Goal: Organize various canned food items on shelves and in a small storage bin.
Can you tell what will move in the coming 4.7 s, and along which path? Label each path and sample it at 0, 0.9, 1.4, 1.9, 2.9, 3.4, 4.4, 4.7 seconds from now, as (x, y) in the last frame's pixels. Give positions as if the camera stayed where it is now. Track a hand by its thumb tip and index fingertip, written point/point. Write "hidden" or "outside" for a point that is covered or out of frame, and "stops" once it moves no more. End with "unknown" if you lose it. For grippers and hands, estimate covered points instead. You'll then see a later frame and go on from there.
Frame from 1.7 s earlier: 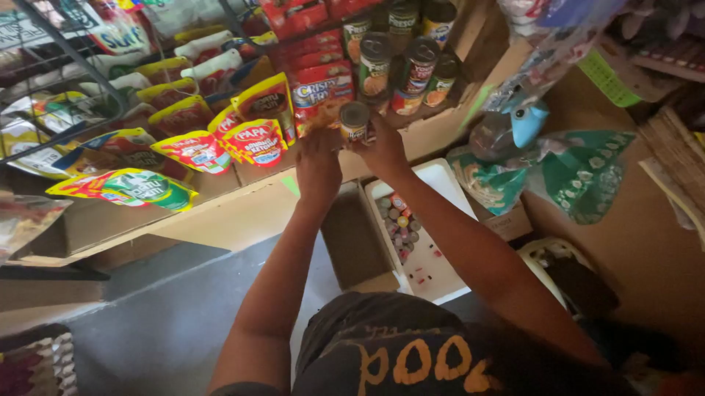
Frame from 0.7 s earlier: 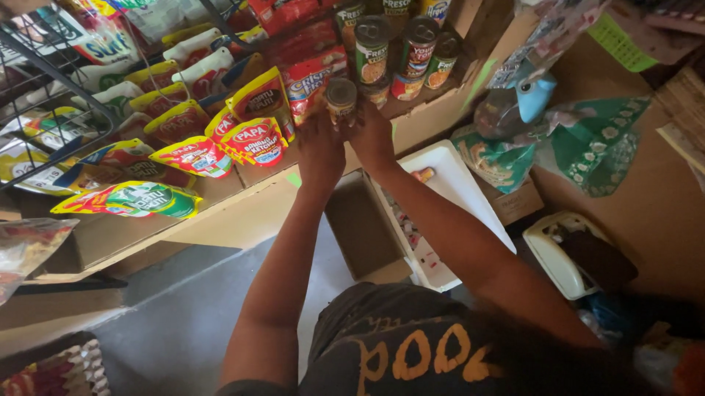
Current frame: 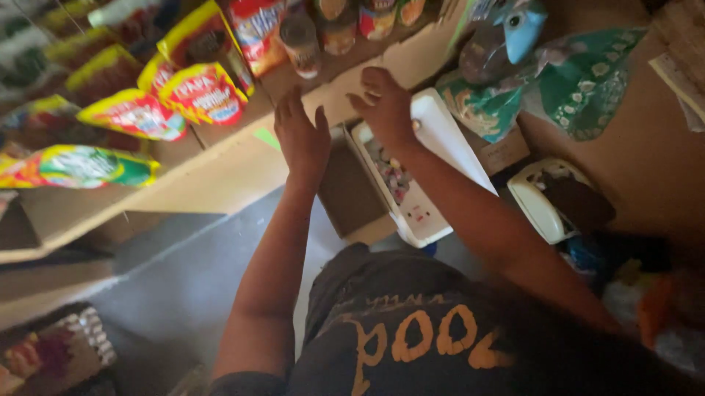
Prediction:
yellow Argentina meat loaf can: hidden (408, 143) (408, 143) (422, 130) (494, 152) (541, 135) (532, 175) (535, 179)
left hand: (319, 110)/(296, 86) (403, 212)/(394, 201) (397, 155)/(394, 141) (405, 152)/(401, 131) (517, 171)/(484, 134) (518, 165)/(487, 123) (546, 192)/(526, 156) (547, 196)/(529, 164)
right hand: (349, 95)/(361, 73) (447, 205)/(452, 196) (416, 154)/(421, 144) (421, 133)/(424, 127) (498, 155)/(504, 132) (572, 144)/(586, 96) (508, 212)/(557, 129) (514, 217)/(563, 131)

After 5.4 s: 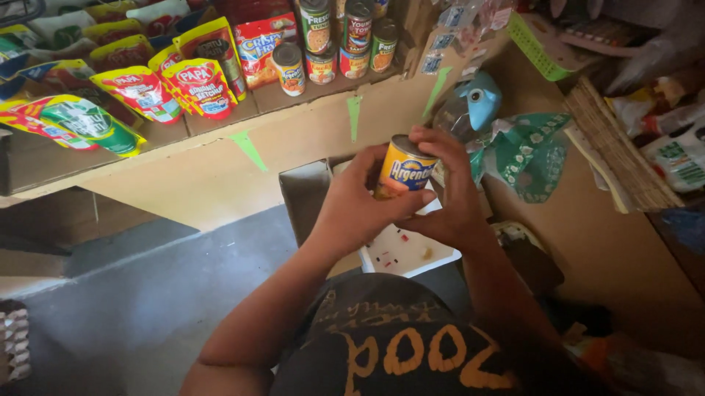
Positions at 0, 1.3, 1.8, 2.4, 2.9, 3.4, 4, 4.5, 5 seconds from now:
yellow Argentina meat loaf can: (290, 69) (290, 69) (290, 69) (277, 78) (280, 80) (301, 79) stops
yellow Argentina meat loaf can: (404, 173) (377, 194) (276, 129) (255, 93) (257, 87) (275, 88) stops
yellow Argentina meat loaf can: (380, 206) (380, 206) (380, 206) (380, 206) (380, 206) (380, 206) (380, 206) (380, 206) (397, 204)
left hand: (427, 199)/(407, 158) (384, 204)/(381, 183) (290, 148)/(266, 120) (266, 110)/(237, 86) (267, 107)/(236, 82) (291, 141)/(251, 116) (367, 218)/(362, 199) (365, 219)/(364, 205) (379, 208)/(382, 194)
right hand: (390, 213)/(421, 146) (374, 235)/(383, 155) (293, 180)/(283, 106) (287, 100)/(274, 70) (294, 102)/(278, 73) (343, 128)/(332, 97) (440, 249)/(440, 235) (397, 229)/(395, 216) (396, 208)/(400, 199)

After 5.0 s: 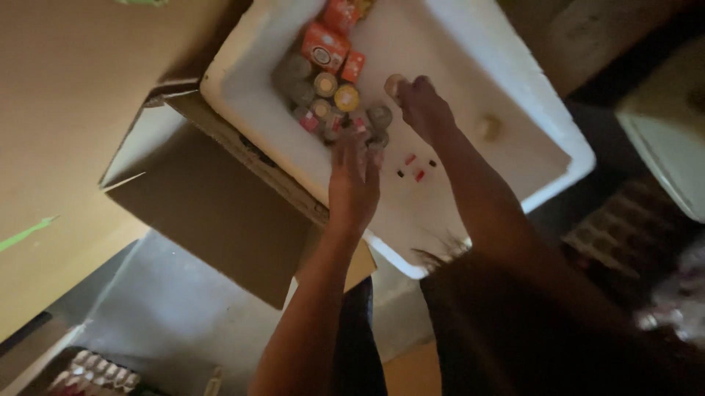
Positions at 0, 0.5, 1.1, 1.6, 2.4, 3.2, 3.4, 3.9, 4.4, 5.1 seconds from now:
yellow Argentina meat loaf can: (398, 88) (535, 285) hidden hidden hidden hidden hidden hidden hidden hidden
left hand: (372, 158)/(363, 129) (501, 290)/(466, 188) unknown
right hand: (399, 107)/(399, 86) (509, 237)/(497, 164) unknown

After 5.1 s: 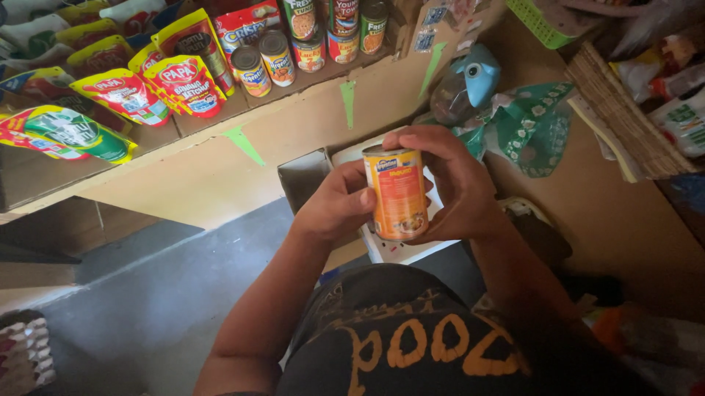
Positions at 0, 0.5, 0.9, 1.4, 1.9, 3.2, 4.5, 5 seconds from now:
yellow Argentina meat loaf can: (397, 191) (391, 172) (390, 176) (390, 177) (394, 178) (394, 174) (386, 167) (289, 126)
left hand: (367, 195)/(410, 170) (394, 187)/(395, 148) (392, 188)/(397, 152) (387, 186)/(401, 153) (386, 187)/(404, 157) (394, 183)/(399, 154) (375, 170)/(384, 147) (320, 153)/(303, 112)
right hand: (396, 240)/(407, 141) (391, 218)/(406, 127) (391, 220)/(405, 129) (391, 223)/(409, 127) (392, 224)/(411, 128) (390, 209)/(396, 132) (387, 205)/(394, 130) (323, 156)/(320, 96)

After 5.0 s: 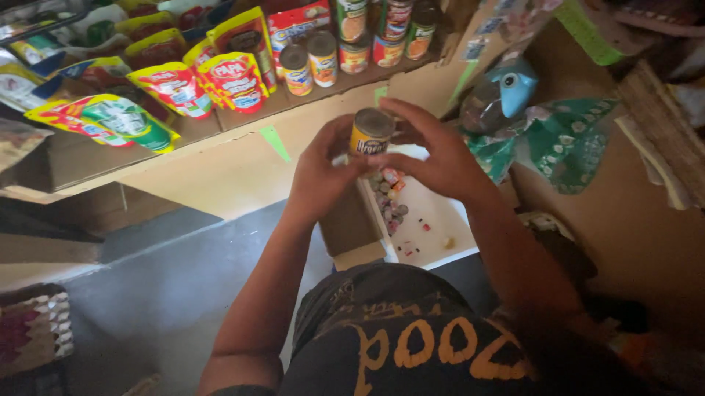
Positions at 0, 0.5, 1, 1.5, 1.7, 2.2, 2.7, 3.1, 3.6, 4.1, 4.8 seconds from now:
yellow Argentina meat loaf can: (370, 137) (342, 92) (328, 94) (315, 92) (314, 92) (311, 81) (307, 75) (311, 72) (327, 68) stops
left hand: (375, 160)/(359, 117) (305, 107)/(277, 71) (301, 72)/(301, 51) (294, 63)/(296, 50) (287, 64)/(286, 58) (283, 69)/(289, 52) (285, 69)/(283, 57) (287, 71)/(284, 56) (327, 125)/(327, 109) (395, 198)/(392, 188) (413, 190)/(414, 183)
right hand: (381, 164)/(383, 102) (342, 104)/(352, 68) (324, 107)/(334, 79) (312, 107)/(327, 76) (309, 108)/(329, 76) (316, 97)/(327, 81) (305, 96)/(318, 81) (313, 90)/(321, 79) (351, 116)/(358, 102) (474, 198)/(476, 199) (423, 212)/(427, 200)

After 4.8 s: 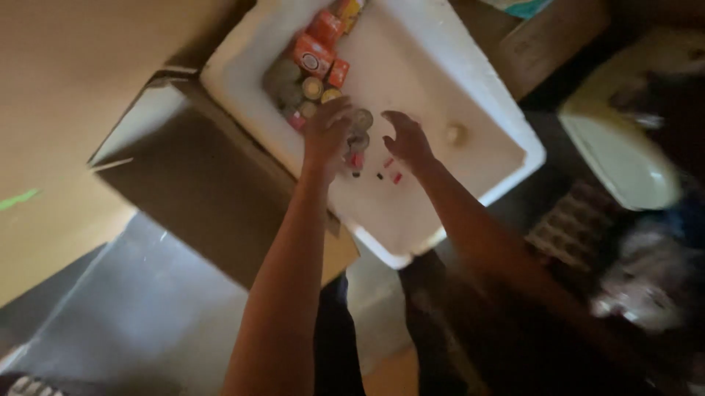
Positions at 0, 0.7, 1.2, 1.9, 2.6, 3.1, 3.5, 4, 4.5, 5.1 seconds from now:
green Fresca tuna can: (361, 120) (388, 141) (481, 235) hidden hidden hidden hidden hidden hidden hidden
left hand: (348, 117)/(347, 99) (383, 157)/(378, 106) unknown
right hand: (383, 136)/(383, 112) (401, 151)/(406, 110) (603, 337)/(577, 164) unknown

